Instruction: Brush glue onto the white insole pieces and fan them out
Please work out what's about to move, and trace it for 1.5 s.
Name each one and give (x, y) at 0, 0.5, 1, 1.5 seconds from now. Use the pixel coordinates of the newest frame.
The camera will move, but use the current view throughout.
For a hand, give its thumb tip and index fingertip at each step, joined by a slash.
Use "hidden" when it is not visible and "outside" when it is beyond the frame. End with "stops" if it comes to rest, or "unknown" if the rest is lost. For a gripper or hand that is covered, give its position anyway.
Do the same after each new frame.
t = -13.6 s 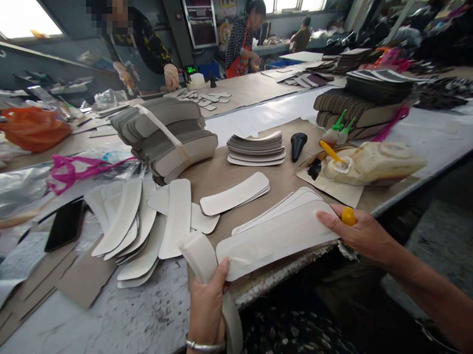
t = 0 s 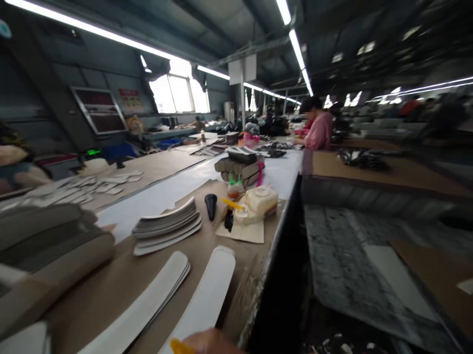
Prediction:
yellow-handled glue brush: hidden hidden (235, 279) (179, 342)
thin white strip: hidden hidden outside (231, 333)

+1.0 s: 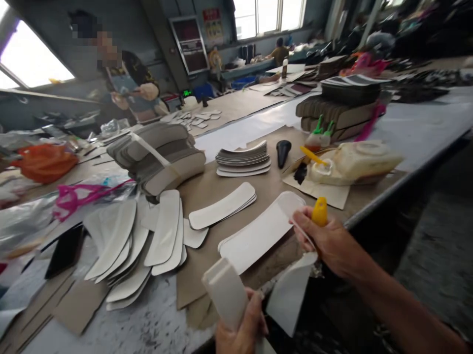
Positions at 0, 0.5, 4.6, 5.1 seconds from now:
yellow-handled glue brush: (319, 224) (250, 240) (324, 217) (323, 225)
bundle of thin white strips: (229, 295) (205, 269) (189, 280) (185, 284)
white insole piece: (259, 234) (259, 234) (257, 250) (257, 253)
thin white strip: (292, 285) (297, 261) hidden hidden
left hand: (248, 288)/(242, 294) (227, 261)/(224, 265) (215, 272)/(206, 262) (209, 275)/(204, 260)
right hand: (290, 214)/(298, 229) (243, 251)/(255, 256) (297, 216)/(297, 218) (299, 218)/(298, 219)

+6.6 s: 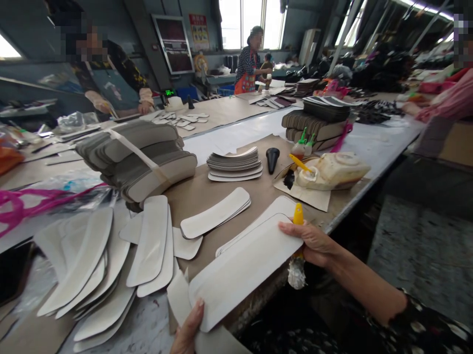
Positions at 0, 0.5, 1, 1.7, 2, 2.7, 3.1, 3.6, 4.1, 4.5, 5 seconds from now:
yellow-handled glue brush: (298, 241) (271, 218) (274, 215) (264, 237) (287, 220) (318, 209) (266, 247) (325, 208) (284, 252) (265, 261) (272, 264)
bundle of thin white strips: (186, 310) (136, 331) (189, 289) (207, 272) (205, 273) (205, 273) (207, 273) (208, 272) (203, 302) (224, 297) (224, 299)
white insole piece: (245, 267) (211, 249) (137, 251) stops
thin white strip: hidden hidden hidden hidden hidden hidden hidden hidden hidden (236, 274) (249, 277)
left hand: (203, 303)/(201, 290) (147, 297)/(147, 288) (211, 273)/(208, 280) (231, 266)/(227, 272) (231, 267)/(226, 272) (232, 267)/(226, 271) (233, 267)/(229, 273) (234, 268)/(229, 272) (223, 283)/(230, 287) (244, 284)/(252, 293) (255, 287)/(247, 284)
right hand: (277, 227)/(276, 225) (254, 203)/(259, 217) (276, 194)/(261, 212) (255, 230)/(256, 238) (278, 215)/(278, 222) (306, 205)/(303, 210) (261, 236)/(258, 247) (314, 203)/(310, 206) (265, 250)/(264, 260) (240, 263)/(249, 269) (253, 265)/(264, 279)

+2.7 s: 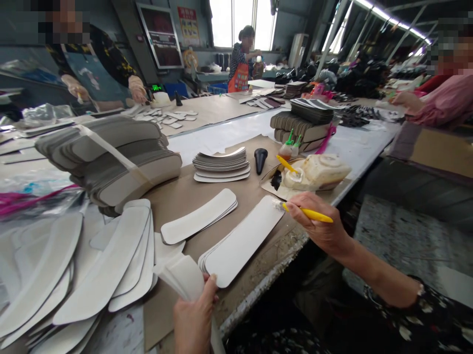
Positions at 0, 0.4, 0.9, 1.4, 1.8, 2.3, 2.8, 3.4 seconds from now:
yellow-handled glue brush: (302, 211) (249, 251) (308, 209) (265, 258) (247, 267) (254, 269) (274, 246) (213, 258)
bundle of thin white strips: (186, 280) (188, 280) (190, 279) (177, 315) (202, 307) (204, 308) (174, 321) (183, 290)
thin white strip: hidden hidden hidden hidden (216, 282) (231, 283) (282, 280) (254, 261)
left hand: (215, 272)/(209, 277) (216, 273)/(213, 278) (217, 273)/(213, 277) (201, 293)/(210, 296) (223, 292)/(234, 301) (236, 294)/(230, 289) (208, 290)/(203, 293) (207, 277)/(206, 280)
right hand: (290, 208)/(288, 213) (244, 240)/(242, 251) (298, 205)/(294, 208) (245, 256)/(246, 266) (220, 271)/(230, 276) (235, 271)/(247, 285) (249, 244)/(258, 253) (214, 267)/(221, 260)

